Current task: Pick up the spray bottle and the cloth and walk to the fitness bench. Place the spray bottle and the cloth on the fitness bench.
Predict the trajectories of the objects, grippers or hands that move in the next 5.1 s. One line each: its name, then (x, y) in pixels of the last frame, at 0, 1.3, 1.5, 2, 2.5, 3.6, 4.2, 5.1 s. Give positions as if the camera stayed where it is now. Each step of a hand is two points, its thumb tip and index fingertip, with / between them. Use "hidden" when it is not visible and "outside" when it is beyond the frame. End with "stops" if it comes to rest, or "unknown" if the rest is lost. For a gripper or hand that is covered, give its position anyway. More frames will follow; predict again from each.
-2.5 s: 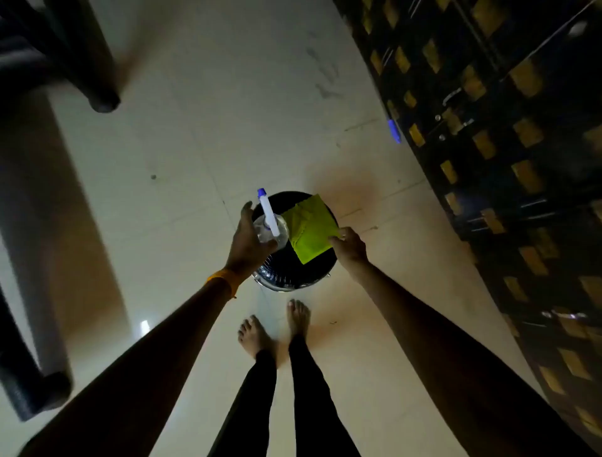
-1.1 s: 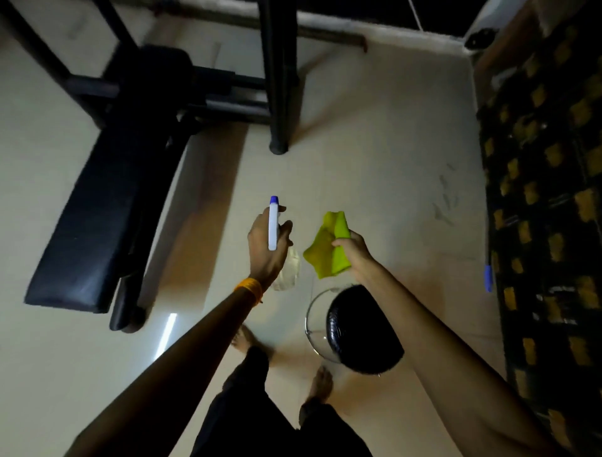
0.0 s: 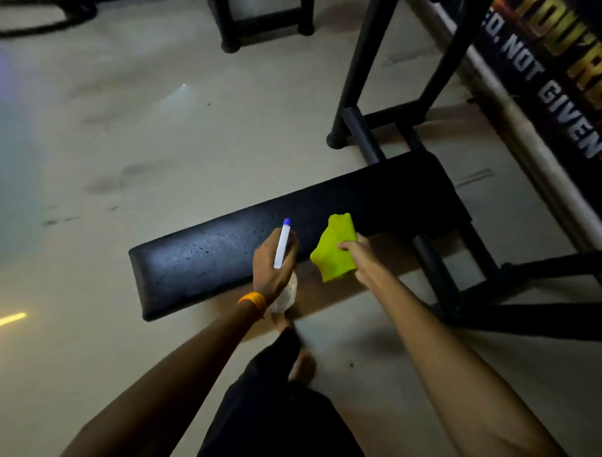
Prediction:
clear spray bottle with white and blue trigger: (281, 278) (301, 264) (289, 277) (267, 311) (257, 315) (279, 308) (299, 263) (318, 206)
lime green cloth: (335, 248) (328, 213) (326, 209) (326, 209) (326, 209) (326, 209) (328, 214) (347, 189)
left hand: (293, 238)/(294, 241) (292, 225)/(291, 227) (272, 240)/(273, 244) (235, 282)/(241, 287) (212, 289)/(223, 297) (271, 265)/(274, 275) (293, 223)/(294, 230) (329, 176)/(317, 173)
right hand: (338, 248)/(339, 237) (319, 210)/(316, 201) (268, 235)/(261, 219) (247, 255)/(236, 236) (248, 255)/(237, 236) (277, 245)/(270, 219) (330, 209)/(334, 196) (345, 183)/(349, 177)

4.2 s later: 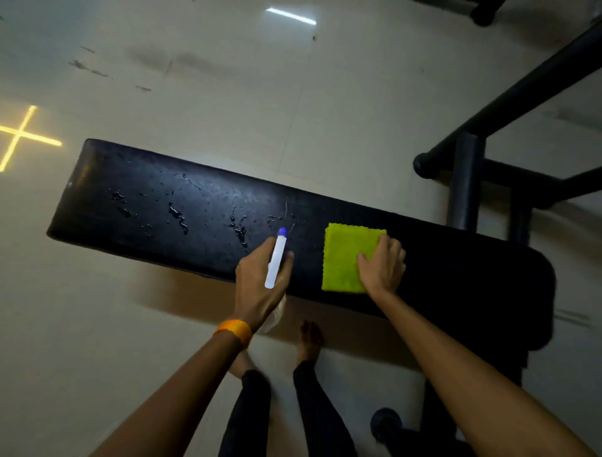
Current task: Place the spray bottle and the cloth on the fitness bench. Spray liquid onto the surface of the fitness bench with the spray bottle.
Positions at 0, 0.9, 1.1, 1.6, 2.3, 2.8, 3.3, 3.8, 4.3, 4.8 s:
clear spray bottle with white and blue trigger: (272, 297) (346, 239) (339, 237) (348, 247) stops
lime green cloth: (354, 258) (404, 247) (396, 253) (326, 297) (224, 251) (212, 197) (179, 209) (176, 217) (196, 198) (192, 202)
left hand: (289, 250)/(284, 259) (392, 216)/(377, 199) (375, 235)/(355, 196) (320, 325)/(307, 308) (206, 264)/(206, 261) (156, 167)/(175, 163) (109, 176)/(114, 164) (113, 189)/(111, 161) stops
right hand: (360, 255)/(379, 240) (407, 237)/(419, 233) (394, 249)/(408, 242) (319, 284)/(324, 282) (242, 248)/(229, 236) (230, 203)/(226, 210) (151, 232)/(162, 216) (154, 216)/(170, 189) (180, 176)/(201, 157) (172, 187)/(195, 169)

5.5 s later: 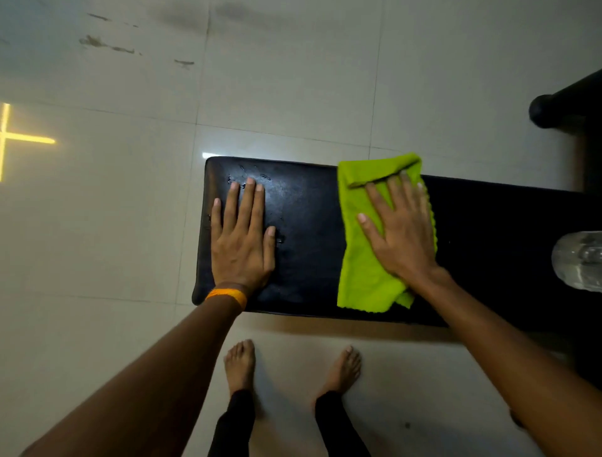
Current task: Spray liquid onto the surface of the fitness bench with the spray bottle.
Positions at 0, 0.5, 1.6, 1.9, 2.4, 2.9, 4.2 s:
lime green cloth: (386, 233) (346, 245) (271, 228) (249, 223) (243, 244) (273, 236) (315, 235)
left hand: (268, 226)/(253, 186) (268, 224)/(252, 186) (296, 220)/(273, 179) (272, 204)/(243, 168) (281, 236)/(254, 190) (304, 222)/(287, 183) (350, 228)/(336, 185)
right hand: (362, 213)/(370, 186) (316, 238)/(335, 203) (351, 228)/(370, 194) (341, 227)/(360, 193) (341, 227)/(360, 193) (386, 232)/(397, 199) (412, 243)/(423, 209)

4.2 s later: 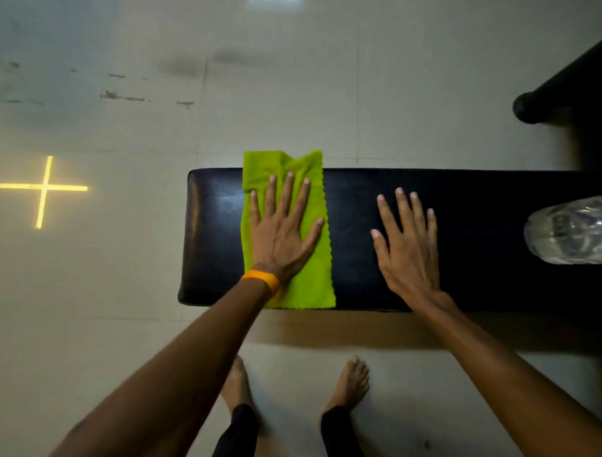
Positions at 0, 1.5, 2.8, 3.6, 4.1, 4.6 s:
lime green cloth: (287, 230) (382, 248) (472, 230) (482, 226) (458, 244) (427, 248)
left hand: (319, 221)/(303, 183) (314, 222)/(308, 187) (382, 226)/(382, 187) (396, 226)/(396, 187) (397, 226)/(396, 188) (345, 227)/(339, 188)
right hand: (379, 229)/(386, 198) (349, 253)/(369, 217) (435, 211)/(450, 179) (445, 210)/(465, 180) (414, 250)/(428, 219) (387, 247)/(394, 214)

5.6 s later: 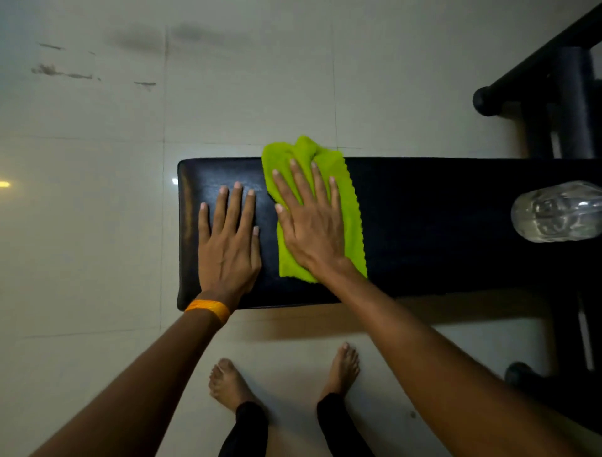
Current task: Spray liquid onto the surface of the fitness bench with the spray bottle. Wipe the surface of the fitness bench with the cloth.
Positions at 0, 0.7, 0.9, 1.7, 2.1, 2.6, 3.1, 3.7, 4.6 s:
clear spray bottle with white and blue trigger: (569, 211) (569, 211) (569, 211) (569, 211) (581, 203) outside (533, 352) (600, 333) outside
lime green cloth: (314, 209) (448, 216) (437, 230) (464, 218) (460, 217) (452, 215) stops
left hand: (252, 225)/(245, 190) (358, 213)/(352, 177) (368, 212)/(359, 177) (480, 236)/(455, 205) (492, 234)/(482, 206) (512, 234)/(514, 197) (499, 244)/(495, 205) outside outside
right hand: (282, 204)/(281, 171) (442, 203)/(451, 181) (419, 232)/(431, 204) (594, 223)/(585, 242) outside outside (583, 281)/(582, 298) outside outside

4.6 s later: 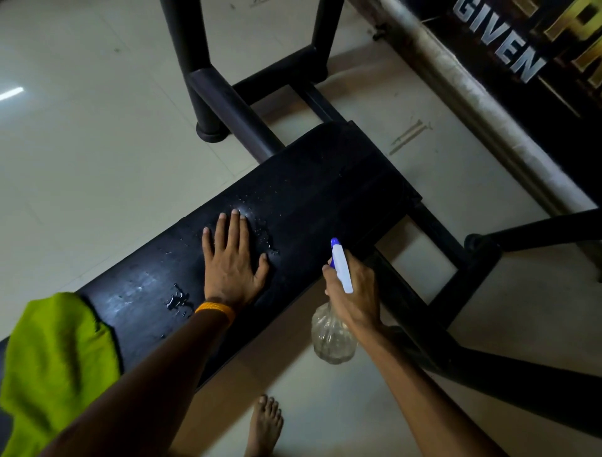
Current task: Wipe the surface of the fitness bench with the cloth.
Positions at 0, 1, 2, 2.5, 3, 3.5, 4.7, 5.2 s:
clear spray bottle with white and blue trigger: (336, 316) outside outside outside outside outside hidden hidden
lime green cloth: (58, 372) (58, 372) (75, 385) (107, 370) (220, 295) (295, 225) (297, 225) (321, 222)
left hand: (264, 253)/(239, 221) outside outside outside/(16, 455) (89, 330)/(102, 311) (217, 187)/(227, 183) (240, 227)/(221, 199) (238, 227)/(221, 199)
right hand: (326, 268)/(329, 272) outside outside (73, 369)/(63, 359) (241, 294)/(259, 288) (333, 220)/(330, 215) (261, 233)/(263, 202) (296, 218)/(302, 187)

